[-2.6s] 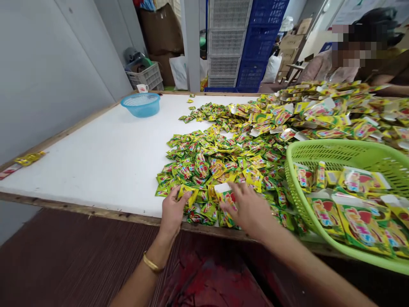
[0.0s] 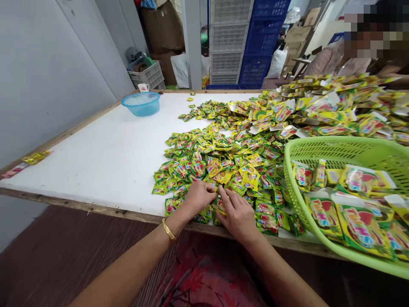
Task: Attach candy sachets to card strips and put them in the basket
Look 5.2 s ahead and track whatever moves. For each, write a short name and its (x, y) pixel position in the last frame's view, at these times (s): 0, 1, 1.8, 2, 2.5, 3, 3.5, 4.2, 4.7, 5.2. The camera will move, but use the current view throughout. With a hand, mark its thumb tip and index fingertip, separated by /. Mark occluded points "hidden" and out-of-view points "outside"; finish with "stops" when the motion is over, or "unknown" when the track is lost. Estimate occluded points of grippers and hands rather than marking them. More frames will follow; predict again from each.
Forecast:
yellow-green candy carton: (220, 205) (231, 197) (361, 176) stops
yellow-green candy carton: hidden hidden hidden hidden (259, 126) (252, 117) (221, 171) (213, 196) (213, 202) (216, 199)
yellow candy sachet: hidden hidden (201, 193) (196, 191) (190, 191) (183, 191) (184, 183) (202, 187) (204, 192) hidden
left hand: (214, 194)/(206, 199) (217, 183)/(223, 185) (197, 195)/(199, 193) (195, 196)/(199, 188) unknown
right hand: (217, 207)/(218, 187) (230, 201)/(240, 178) (258, 191)/(258, 177) (249, 180)/(247, 169) (258, 130)/(261, 125) (251, 120)/(254, 120) (222, 180)/(223, 171) (207, 200)/(209, 179) (208, 205)/(208, 184) (209, 202)/(214, 179)

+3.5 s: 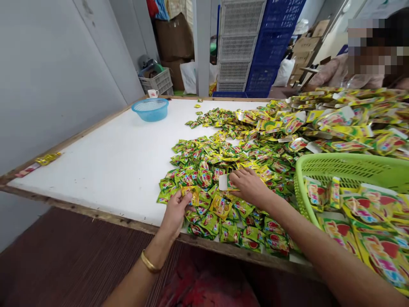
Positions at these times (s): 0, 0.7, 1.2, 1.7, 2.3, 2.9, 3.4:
yellow-green candy carton: (228, 182) (219, 209) (219, 216) (222, 213) (251, 202) (342, 219) (342, 219)
yellow candy sachet: (191, 195) (210, 201) (212, 205) hidden hidden hidden hidden
left hand: (193, 193)/(190, 194) (211, 201)/(209, 205) (213, 206)/(210, 215) (217, 204)/(222, 202) (216, 186)/(217, 184) (222, 186)/(217, 188) (217, 183)/(209, 191)
right hand: (230, 193)/(231, 184) (214, 215)/(217, 193) (214, 220)/(216, 198) (216, 217)/(223, 194) (253, 207)/(272, 186) (246, 193)/(243, 178) (243, 182)/(242, 179)

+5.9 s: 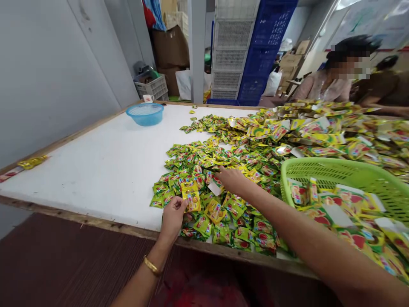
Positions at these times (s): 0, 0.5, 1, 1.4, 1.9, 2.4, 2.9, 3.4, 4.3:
yellow-green candy carton: (217, 184) (211, 212) (204, 217) (208, 217) (209, 220) (210, 210) (220, 204) (222, 204) (352, 183)
yellow candy sachet: (192, 200) (193, 199) (191, 198) (190, 200) (197, 206) (202, 200) (210, 194) hidden hidden
left hand: (191, 200)/(185, 206) (190, 198)/(186, 206) (195, 201)/(192, 191) (194, 203)/(193, 192) (197, 210)/(200, 209) (202, 200)/(196, 211) (212, 197)/(214, 197) (213, 198)/(216, 192) (227, 186)/(227, 180)
right hand: (225, 182)/(219, 176) (208, 218)/(209, 196) (201, 221)/(200, 196) (204, 222)/(204, 197) (205, 223)/(204, 200) (207, 216)/(207, 194) (215, 210)/(219, 188) (217, 210)/(222, 188) (291, 174)/(299, 157)

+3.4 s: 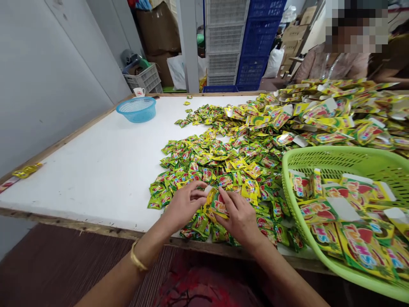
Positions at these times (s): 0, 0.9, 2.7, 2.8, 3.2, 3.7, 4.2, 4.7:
yellow-green candy carton: (217, 206) (359, 177) stops
yellow-green candy carton: hidden hidden hidden (276, 124) (214, 180) (208, 186) (211, 199) (214, 202)
green candy sachet: hidden (224, 179) (200, 190) (199, 189) (191, 185) (188, 178) (200, 189) (205, 192)
left hand: (208, 199)/(211, 192) (224, 183)/(223, 177) (202, 180)/(198, 183) (201, 179)/(196, 182) (194, 178)/(190, 180) (191, 171)/(187, 171) (204, 185)/(202, 189) (210, 192)/(213, 194)
right hand: (213, 211)/(217, 188) (291, 170)/(301, 151) unknown

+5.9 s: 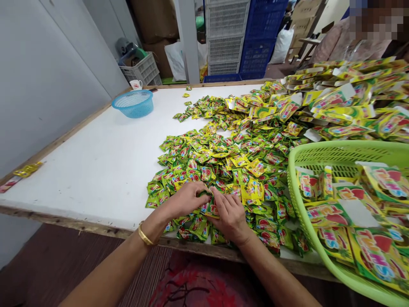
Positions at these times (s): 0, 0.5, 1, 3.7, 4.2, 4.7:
yellow-green candy carton: (213, 207) (214, 208) (215, 203) (389, 192) stops
left hand: (211, 197)/(210, 204) (210, 196)/(213, 204) (209, 197)/(203, 203) (206, 206)/(214, 197) unknown
right hand: (207, 211)/(215, 188) (208, 212)/(213, 189) (211, 205)/(219, 184) (273, 167)/(273, 155) unknown

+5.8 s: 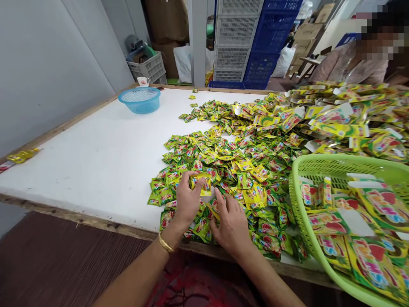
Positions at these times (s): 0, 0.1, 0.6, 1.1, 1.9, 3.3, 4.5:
yellow-green candy carton: (213, 205) (213, 207) (216, 209) (217, 210) (220, 203) (347, 189) (347, 189)
yellow candy sachet: (201, 182) (206, 183) (210, 195) (213, 201) hidden hidden hidden
yellow candy sachet: hidden hidden hidden hidden hidden (224, 167) (236, 199)
left hand: (203, 178)/(199, 176) (208, 180)/(205, 174) (214, 192)/(217, 194) (215, 199)/(216, 194) (243, 216)/(239, 220) (226, 159)/(219, 164) (236, 200)/(234, 199)
right hand: (215, 214)/(216, 190) (212, 212)/(217, 190) (214, 211)/(217, 189) (215, 215)/(225, 189) (223, 212)/(231, 188) (239, 210)/(238, 203) (263, 188)/(256, 188)

